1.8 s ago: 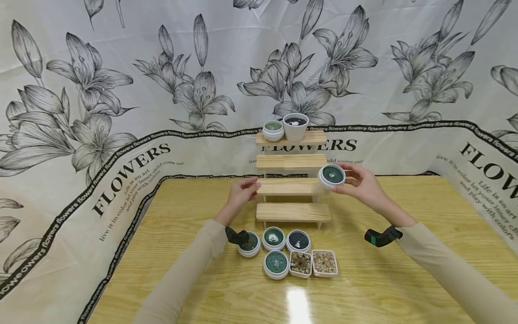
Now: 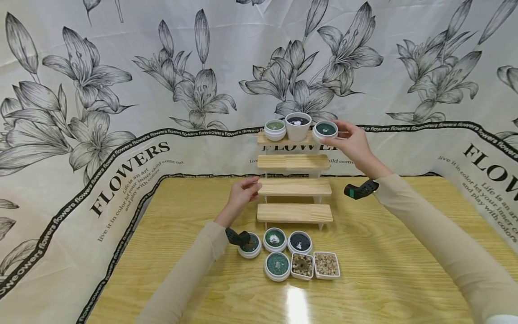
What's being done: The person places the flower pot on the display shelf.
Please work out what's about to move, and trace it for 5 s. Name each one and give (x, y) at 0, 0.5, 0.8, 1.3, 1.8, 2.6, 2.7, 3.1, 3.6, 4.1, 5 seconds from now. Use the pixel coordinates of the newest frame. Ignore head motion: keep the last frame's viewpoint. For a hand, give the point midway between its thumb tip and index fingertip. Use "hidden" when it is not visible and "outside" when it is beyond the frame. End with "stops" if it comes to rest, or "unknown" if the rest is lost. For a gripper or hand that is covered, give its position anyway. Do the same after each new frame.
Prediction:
right hand: (334, 130) (332, 128) (331, 126) (331, 126) (336, 128) (335, 156) (335, 162) (333, 184) (332, 208) (333, 229) (335, 254)

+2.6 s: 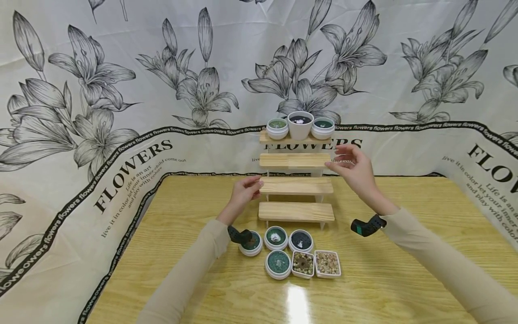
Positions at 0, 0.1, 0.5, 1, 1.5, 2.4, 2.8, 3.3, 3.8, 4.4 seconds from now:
square white pot with light pebbles: (327, 264) (327, 264) (327, 264) (327, 264) (327, 264) (327, 264) (328, 263) (328, 262) (327, 257) (320, 234)
right hand: (338, 155) (337, 161) (335, 183) (334, 207) (335, 228) (337, 253) (335, 261) (336, 260) (336, 254) (329, 232)

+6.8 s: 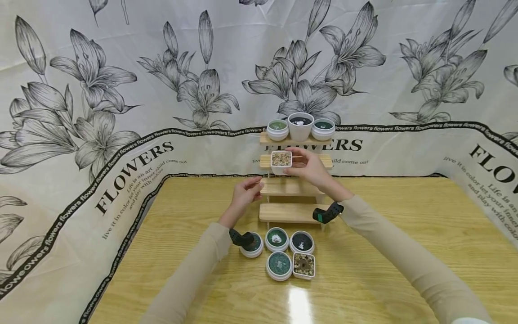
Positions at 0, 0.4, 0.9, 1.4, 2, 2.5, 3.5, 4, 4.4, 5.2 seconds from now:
right hand: (293, 160) (294, 154) (293, 153) (294, 152) (293, 151) (298, 156) (313, 196) (325, 212) (332, 227) (321, 241)

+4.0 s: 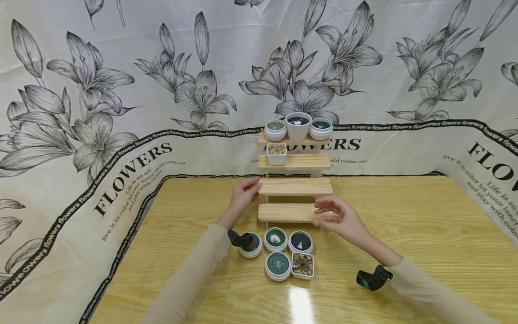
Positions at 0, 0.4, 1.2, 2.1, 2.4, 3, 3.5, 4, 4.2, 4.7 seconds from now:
round white pot with navy-black filling: (300, 242) (300, 242) (300, 242) (301, 243) (301, 243) (308, 244) (310, 244) (317, 238) (317, 233) (313, 217)
right hand: (323, 213) (330, 228) (319, 241) (311, 240) (310, 242) (316, 243) (318, 244) (323, 239) (323, 233) (320, 217)

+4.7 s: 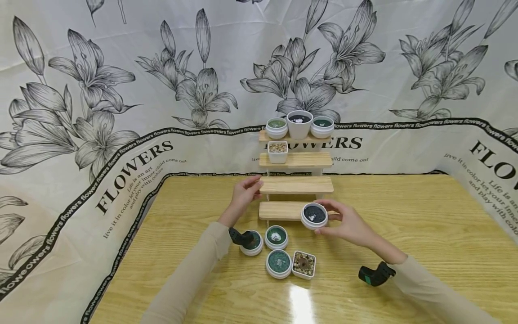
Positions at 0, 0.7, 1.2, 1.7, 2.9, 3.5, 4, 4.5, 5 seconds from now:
round white pot with navy-black filling: (314, 216) (311, 186) (306, 170) (304, 159) (310, 154) (316, 154) stops
right hand: (321, 216) (319, 187) (314, 170) (312, 159) (316, 154) (323, 152) (325, 152) (327, 151) (331, 150)

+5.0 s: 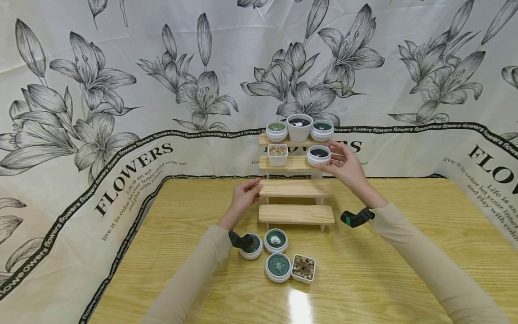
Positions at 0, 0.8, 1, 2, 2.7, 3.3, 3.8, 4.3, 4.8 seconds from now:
square white pot with dark brown pebbles: (303, 268) (303, 268) (303, 268) (303, 268) (303, 268) (302, 264) (304, 262) (302, 250) (300, 231)
right hand: (331, 153) (335, 178) (335, 188) (320, 242) (316, 263) (311, 264) (313, 263) (311, 249) (309, 229)

